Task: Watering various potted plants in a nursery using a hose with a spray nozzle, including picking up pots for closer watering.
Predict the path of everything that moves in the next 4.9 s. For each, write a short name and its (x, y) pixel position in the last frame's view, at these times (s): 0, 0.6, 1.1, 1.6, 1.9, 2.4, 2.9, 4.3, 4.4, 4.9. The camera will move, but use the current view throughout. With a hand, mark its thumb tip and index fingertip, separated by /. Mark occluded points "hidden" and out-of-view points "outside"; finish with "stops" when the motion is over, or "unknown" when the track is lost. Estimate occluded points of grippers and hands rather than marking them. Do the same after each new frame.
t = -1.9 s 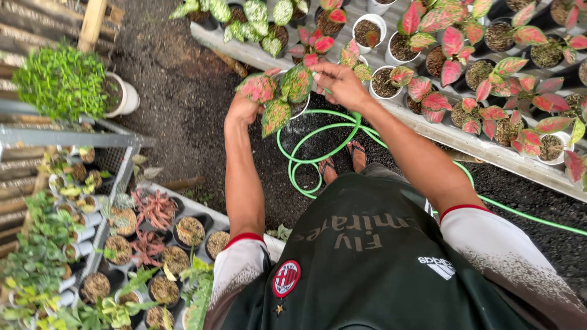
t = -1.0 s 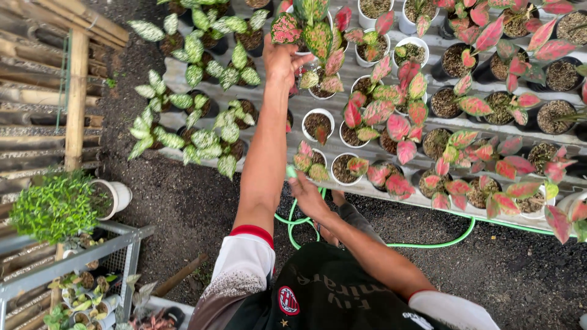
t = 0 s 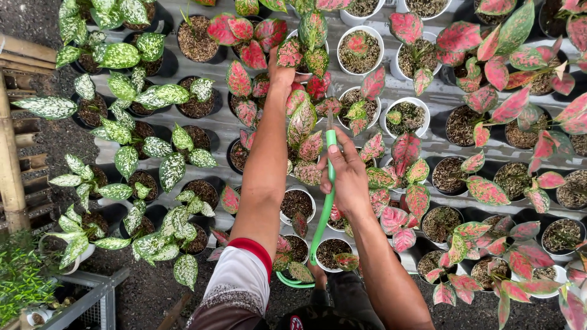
green garden hose: (330, 165) (335, 154) (336, 157) (339, 145) (337, 147) (329, 155) (323, 194) outside outside outside
left hand: (293, 54)/(287, 46) (290, 36)/(288, 23) (287, 62)/(277, 41) (287, 76)/(274, 50) (280, 20)/(289, 17) (293, 20)/(291, 14) (276, 1)/outside outside outside outside
right hand: (331, 148)/(333, 127) (336, 139)/(338, 119) (336, 145)/(338, 123) (340, 134)/(345, 114) (337, 136)/(341, 115) (330, 152)/(336, 124) (322, 192)/(330, 157) outside outside outside

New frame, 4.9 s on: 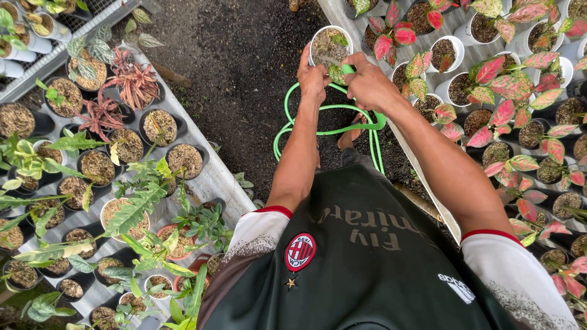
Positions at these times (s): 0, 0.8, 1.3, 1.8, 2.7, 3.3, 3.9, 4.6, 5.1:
green garden hose: (349, 72) (362, 49) (364, 44) (376, 41) (395, 51) (400, 55) (408, 54) (395, 41) (398, 42)
white pot with small green speckled plant: (331, 49) (347, 28) (353, 27) (353, 25) (356, 24) (368, 29) (366, 36) (355, 41) (354, 42)
left hand: (324, 74)/(311, 43) (338, 56)/(323, 23) (349, 56)/(330, 26) (350, 51)/(331, 20) (338, 44)/(336, 9) (350, 49)/(349, 12) (349, 51)/(347, 17) (335, 54)/(341, 18) (333, 55)/(342, 21)
right hand: (350, 77)/(344, 66) (361, 54)/(358, 40) (368, 49)/(362, 36) (377, 41)/(370, 35) (395, 49)/(382, 44) (401, 52)/(393, 46) (409, 55)/(398, 47) (393, 37)/(386, 32) (398, 41)/(388, 35)

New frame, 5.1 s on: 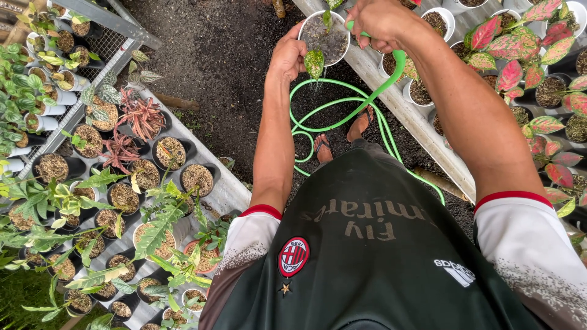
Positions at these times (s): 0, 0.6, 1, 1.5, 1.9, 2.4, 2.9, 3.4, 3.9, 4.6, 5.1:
green garden hose: (360, 31) (361, 32) (360, 30) (360, 29) (362, 23) (362, 24) (351, 31) (340, 54) (337, 77) (321, 70) (336, 46)
white pot with small green speckled plant: (324, 39) (324, 38) (324, 39) (327, 39) (333, 40) (338, 40) (331, 30) (320, 27) (303, 30) (298, 19) (294, 34)
left hand: (305, 56)/(309, 21) (306, 55)/(304, 20) (305, 56)/(306, 19) (308, 54)/(309, 17) (311, 53)/(321, 16) (314, 51)/(328, 16) (314, 47)/(314, 14) (305, 52)/(296, 21) (291, 54)/(280, 27) (288, 45)/(274, 18) (275, 53)/(280, 20)
right hand: (359, 30)/(350, 26) (362, 30)/(350, 29) (360, 29)/(349, 26) (358, 28)/(350, 26) (358, 21)/(350, 20) (359, 23)/(350, 18) (347, 35)/(340, 24) (339, 58)/(328, 45) (335, 79)/(327, 67) (320, 74)/(311, 59) (338, 49)/(327, 35)

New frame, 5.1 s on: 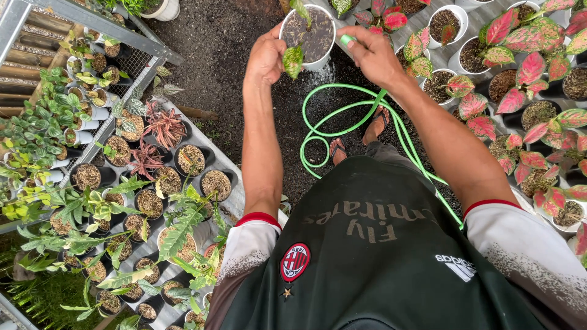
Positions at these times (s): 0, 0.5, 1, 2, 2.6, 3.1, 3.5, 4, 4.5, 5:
green garden hose: (349, 42) (330, 41) (326, 43) (301, 90) (309, 73) (342, 54) (331, 37) (330, 64) (336, 62) (330, 83)
white pot with small green speckled plant: (307, 35) (308, 68) (310, 75) (307, 41) (317, 41) (314, 45) (325, 55) (322, 48) (322, 55) (321, 36)
left hand: (290, 53)/(294, 22) (281, 72)/(307, 48) (284, 75)/(308, 52) (299, 64)/(283, 42) (310, 68)/(294, 44) (307, 70)/(291, 43) (313, 73)/(302, 42) (310, 68)/(299, 42) (308, 73)/(300, 47) (307, 56)/(298, 36)
right hand: (351, 45)/(340, 33) (327, 40)/(311, 38) (321, 44)/(303, 46) (300, 93)/(291, 82) (307, 73)/(298, 70) (341, 58)/(335, 49) (326, 38)/(319, 37) (328, 65)/(321, 62) (333, 65)/(326, 57) (328, 85)/(320, 77)

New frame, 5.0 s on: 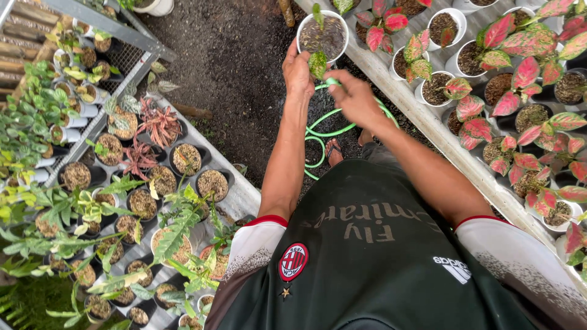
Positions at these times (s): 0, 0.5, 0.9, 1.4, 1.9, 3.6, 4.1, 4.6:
green garden hose: (333, 84) (388, 74) (402, 61) (398, 49) (410, 89) outside outside (474, 14)
white pot with small green speckled plant: (322, 37) (361, 9) outside outside outside outside outside hidden
left hand: (308, 57)/(298, 37) (342, 29)/(330, 8) outside unknown
right hand: (331, 87)/(323, 78) (395, 58)/(394, 46) (408, 52)/(397, 52) (399, 41)/(391, 45) (391, 60)/(368, 58) outside outside (479, 10)/(473, 2)

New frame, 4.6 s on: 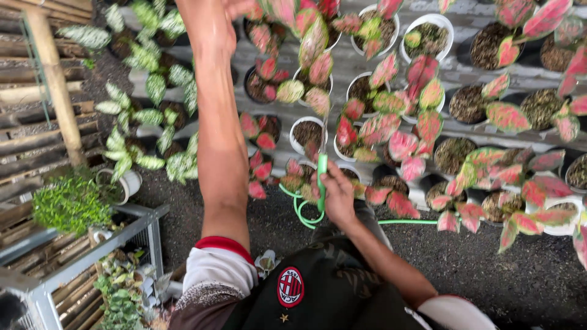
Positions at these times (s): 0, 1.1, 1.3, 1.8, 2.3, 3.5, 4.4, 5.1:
green garden hose: (322, 176) outside outside outside outside outside outside outside
white pot with one pink speckled leaf and one green leaf: hidden (237, 265) (243, 268) (251, 262) (240, 280) (251, 274) (253, 283) (253, 279)
right hand: (322, 175)/(316, 158) outside/(255, 326) outside/(258, 328) outside outside outside outside outside

